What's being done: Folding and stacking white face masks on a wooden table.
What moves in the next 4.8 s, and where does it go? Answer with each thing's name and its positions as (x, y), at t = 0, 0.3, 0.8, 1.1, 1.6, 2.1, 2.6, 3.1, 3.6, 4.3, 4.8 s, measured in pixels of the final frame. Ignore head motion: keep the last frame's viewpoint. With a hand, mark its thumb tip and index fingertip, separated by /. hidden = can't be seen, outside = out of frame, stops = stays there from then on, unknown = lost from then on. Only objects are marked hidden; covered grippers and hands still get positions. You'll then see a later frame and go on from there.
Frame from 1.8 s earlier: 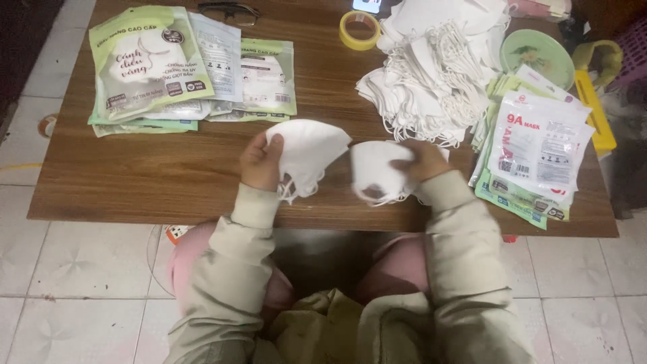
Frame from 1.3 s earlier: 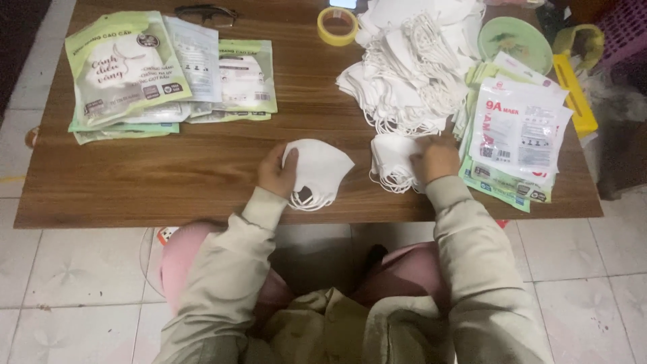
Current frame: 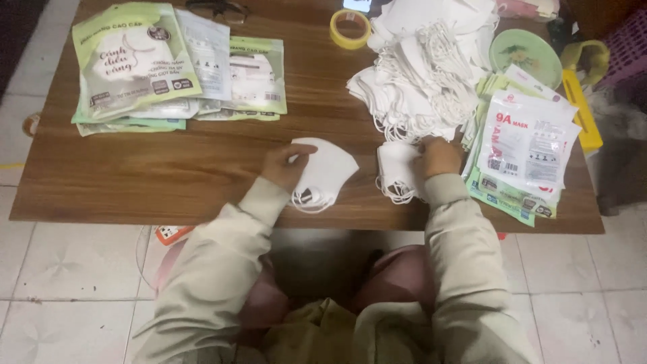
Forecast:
stack of white face masks: (323, 170) (328, 151) (353, 136) (353, 146) (341, 144) (364, 145) (331, 138) (345, 149) (352, 141) (354, 144) (334, 150)
white face mask: hidden hidden hidden hidden hidden hidden (392, 148) (348, 149) hidden hidden hidden
white face mask: hidden hidden hidden hidden hidden hidden hidden hidden hidden (410, 155) (365, 151)
left hand: (310, 156)/(316, 151) (317, 145)/(321, 135) (340, 130)/(345, 119) (341, 139)/(343, 131) (318, 141)/(322, 125) (349, 129)/(349, 123) (331, 121)/(329, 124) (342, 129)/(335, 135) (341, 112)/(334, 127) (342, 116)/(341, 125) (335, 129)/(335, 130)
right hand: (418, 161)/(418, 152) (400, 154)/(406, 143) (398, 156)/(400, 142) (415, 143)/(417, 132) (406, 162)/(410, 144) (406, 162)/(413, 145) (398, 146)/(407, 137) (377, 150)/(384, 137) (411, 155)/(413, 144) (412, 151)/(424, 143) (369, 142)/(374, 134)

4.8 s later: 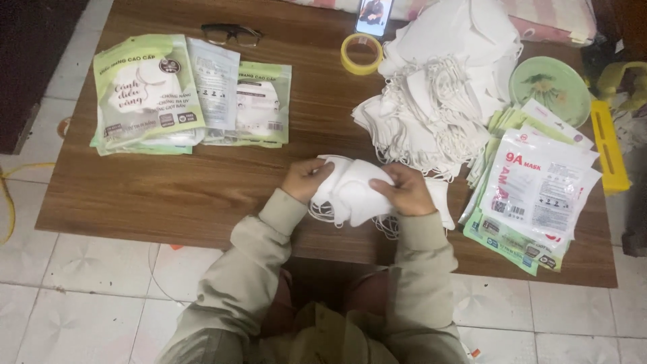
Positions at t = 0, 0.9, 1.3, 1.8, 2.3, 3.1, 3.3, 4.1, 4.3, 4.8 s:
white face mask: hidden hidden hidden hidden hidden (367, 190) (354, 190) hidden hidden hidden
right hand: (369, 182)/(375, 174) (407, 193)/(406, 174) (408, 187)/(407, 175) (406, 197)/(403, 182) (407, 194)/(408, 181) (375, 179)/(380, 174) (361, 178)/(367, 173) (402, 200)/(410, 178) (402, 200)/(407, 180) (382, 186)/(386, 179)

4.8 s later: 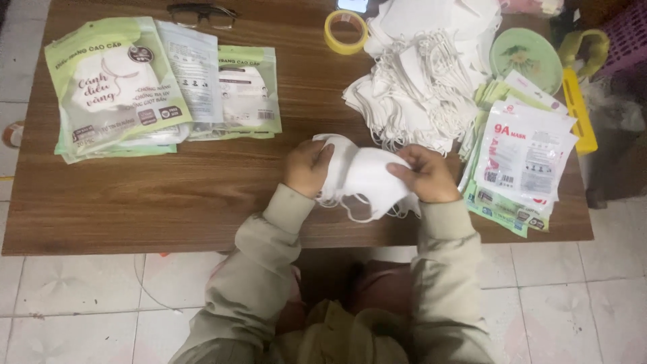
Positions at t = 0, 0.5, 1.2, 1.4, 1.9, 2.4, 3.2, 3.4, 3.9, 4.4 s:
stack of white face masks: (337, 165) (348, 172) (337, 160) (336, 159) (330, 162) (341, 173) (344, 172) (334, 164) (349, 176) (344, 168)
white face mask: (377, 179) (353, 171) hidden hidden hidden hidden hidden hidden hidden hidden
white face mask: hidden hidden hidden hidden (372, 171) (357, 172) (361, 164) (379, 161) (354, 174) hidden
white face mask: hidden hidden hidden hidden hidden hidden hidden hidden (429, 177) (410, 180)
left hand: (333, 145)/(329, 146) (343, 151)/(344, 150) (324, 140)/(322, 139) (324, 139)/(321, 138) (328, 144)/(324, 142) (334, 144)/(337, 147) (334, 141)/(339, 147) (323, 136)/(328, 142) (347, 154)/(344, 152) (324, 148)/(324, 121)
right hand: (385, 167)/(389, 159) (358, 158)/(362, 152) (398, 174)/(401, 152) (399, 166)/(403, 153) (378, 159)/(382, 145) (367, 154)/(372, 149) (369, 146)/(373, 140) (397, 139)/(397, 136) (358, 154)/(360, 151) (410, 171)/(419, 156)

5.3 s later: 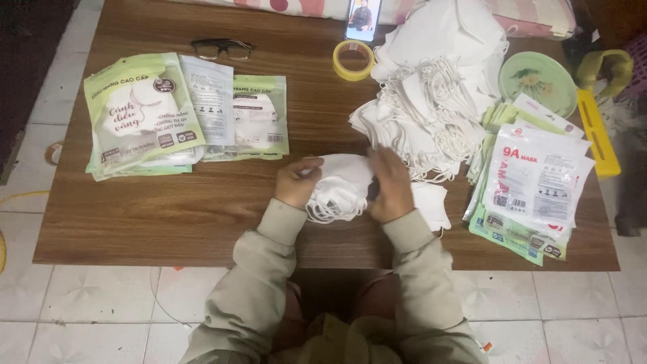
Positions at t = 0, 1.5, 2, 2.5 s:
left hand: (319, 170)/(323, 162) (325, 170)/(317, 159) (334, 163)/(320, 144) (317, 146)/(325, 156)
right hand: (355, 187)/(366, 151) (387, 173)/(375, 143) (352, 176)/(363, 166) (327, 190)/(336, 177)

